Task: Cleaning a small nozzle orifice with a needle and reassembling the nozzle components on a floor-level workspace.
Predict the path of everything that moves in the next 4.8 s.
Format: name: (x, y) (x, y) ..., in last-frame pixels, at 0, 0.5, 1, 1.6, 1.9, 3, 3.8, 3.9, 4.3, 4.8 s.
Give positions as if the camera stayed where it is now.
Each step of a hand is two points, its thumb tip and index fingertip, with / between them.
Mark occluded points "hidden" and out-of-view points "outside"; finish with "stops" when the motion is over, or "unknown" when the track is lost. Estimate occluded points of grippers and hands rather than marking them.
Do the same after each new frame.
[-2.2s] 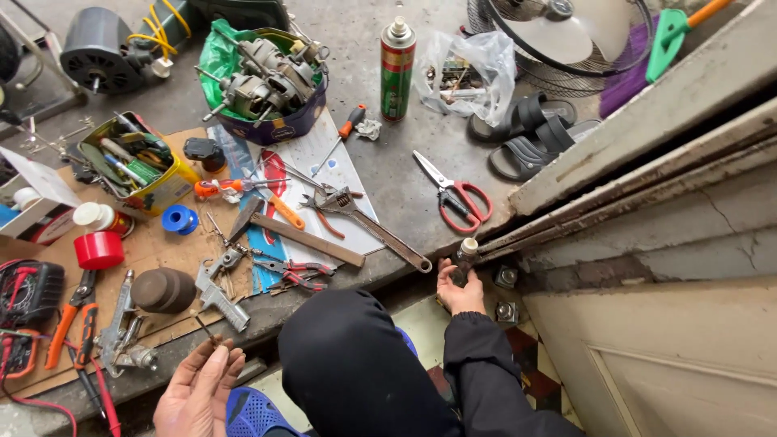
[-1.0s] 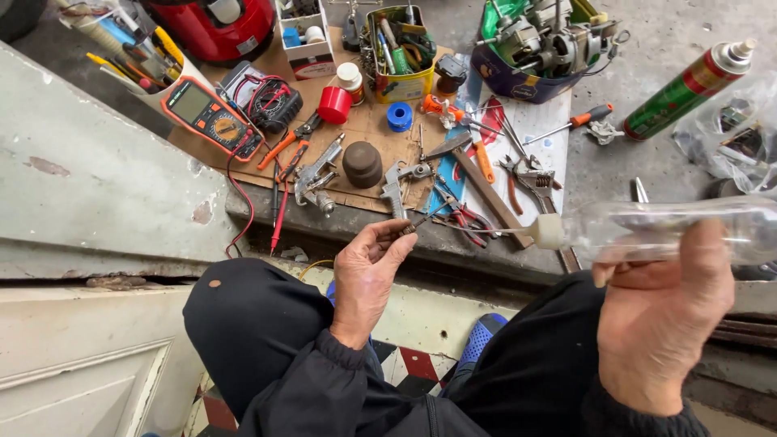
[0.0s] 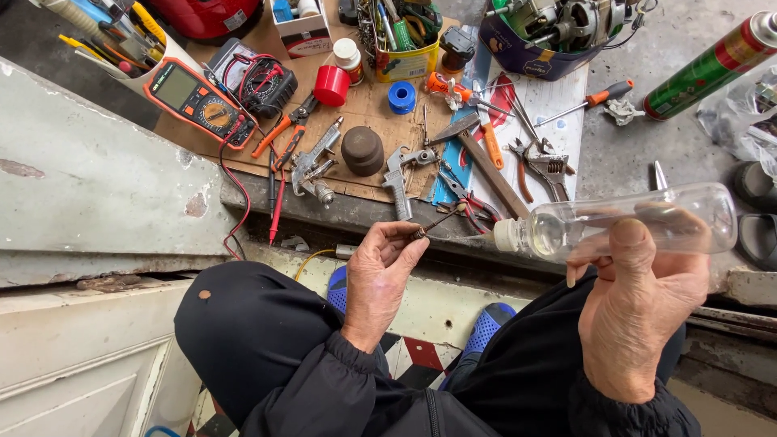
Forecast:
clear plastic needle-tip bottle: (619, 226) (614, 224) (611, 223) (605, 221) (604, 220) (601, 220) (608, 221) stops
right hand: (626, 226)/(647, 213) (621, 226)/(649, 209) (611, 226)/(642, 209) (606, 225)/(639, 209) (602, 223)/(638, 209) (599, 223)/(638, 210) (611, 221)/(649, 211) (612, 220)/(649, 211) (605, 223)/(643, 208) (610, 216)/(650, 212)

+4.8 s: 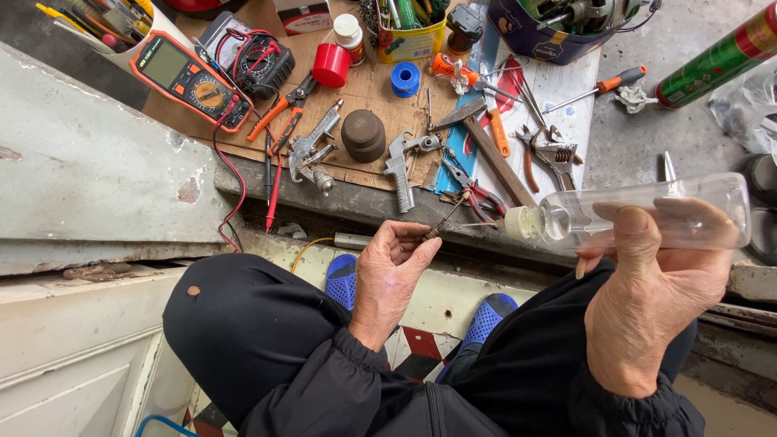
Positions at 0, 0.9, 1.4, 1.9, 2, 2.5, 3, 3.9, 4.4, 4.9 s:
left hand: (435, 250)/(427, 234) (434, 249)/(427, 234) (426, 239)/(425, 232) stops
right hand: (633, 211)/(673, 208) (633, 212)/(677, 205) (650, 214)/(679, 206) (636, 214)/(660, 204) (637, 213)/(660, 204) (643, 215)/(663, 204) (646, 215)/(668, 201) (647, 213)/(680, 208) (643, 218)/(676, 209) (649, 223)/(677, 209)

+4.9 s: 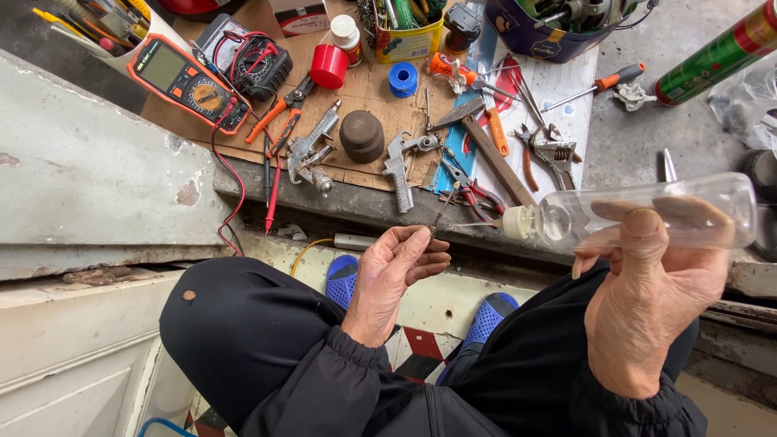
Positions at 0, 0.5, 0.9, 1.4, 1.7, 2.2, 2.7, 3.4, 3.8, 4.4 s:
clear plastic needle-tip bottle: (633, 214) (629, 214) outside (605, 293) (605, 290) (611, 297) (631, 313) (624, 318) (650, 288) (640, 290)
thin metal nozzle needle with brass fitting: (441, 214) (439, 213) (428, 214) (380, 194) (393, 204) (414, 198) (415, 200) (404, 207) (413, 213) (421, 211)
left hand: (421, 238)/(428, 234) (419, 237)/(426, 234) (408, 222)/(413, 217) (365, 216)/(367, 217) (377, 222)/(381, 223) (397, 216)/(402, 218) (397, 218)/(403, 221) (387, 225)/(395, 225) (395, 231)/(401, 231) (403, 229)/(408, 230)
right hand: (646, 219)/(674, 204) (641, 215)/(674, 201) outside/(766, 207) (624, 291)/(591, 277) (612, 290)/(585, 279) (617, 315)/(585, 294) (618, 333)/(609, 315) (629, 314)/(613, 312) (617, 286)/(633, 300) (611, 290)/(622, 317)

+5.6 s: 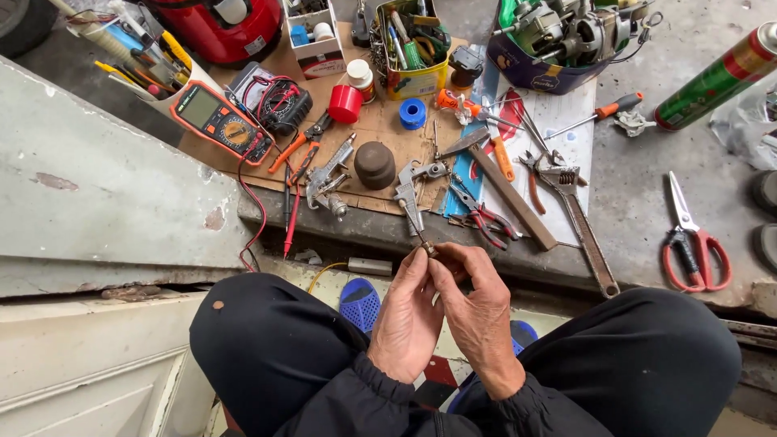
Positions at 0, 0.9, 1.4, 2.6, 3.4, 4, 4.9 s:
thin metal nozzle needle with brass fitting: (420, 237) (412, 244) (412, 253) (421, 252) stops
left hand: (418, 259)/(431, 253) (424, 268)/(431, 257) (424, 275)/(425, 266) (431, 272)/(437, 264) (428, 273)/(435, 262) (432, 278)/(437, 266) (432, 281)/(434, 267)
right hand: (430, 270)/(435, 248) (447, 264)/(425, 271) (432, 286)/(437, 273) (457, 269)/(441, 278) (456, 273)/(438, 272) (449, 280)/(444, 265) (442, 290)/(443, 275)

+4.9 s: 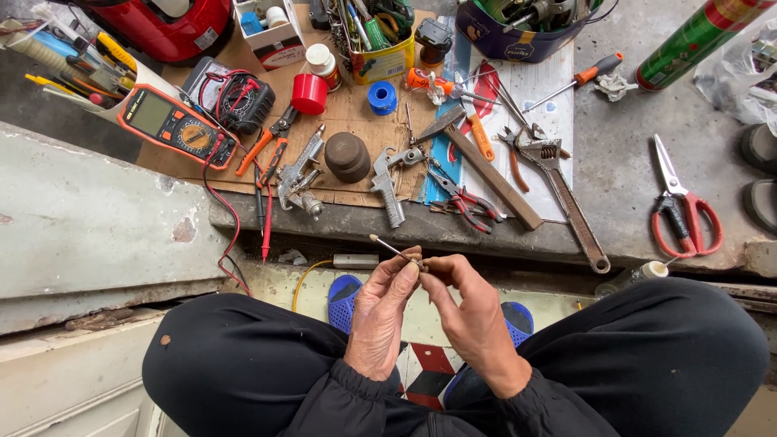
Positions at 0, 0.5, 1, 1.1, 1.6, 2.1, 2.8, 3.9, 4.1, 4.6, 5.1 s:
right hand: (422, 284)/(422, 268) (430, 275)/(418, 279) (440, 266)/(418, 275) (435, 269)/(418, 278) (440, 266)/(420, 269) (429, 277)/(426, 259) (429, 279)/(421, 275) (420, 286)/(428, 268) (436, 271)/(420, 276) (421, 285)/(428, 271) (430, 281)/(421, 274)

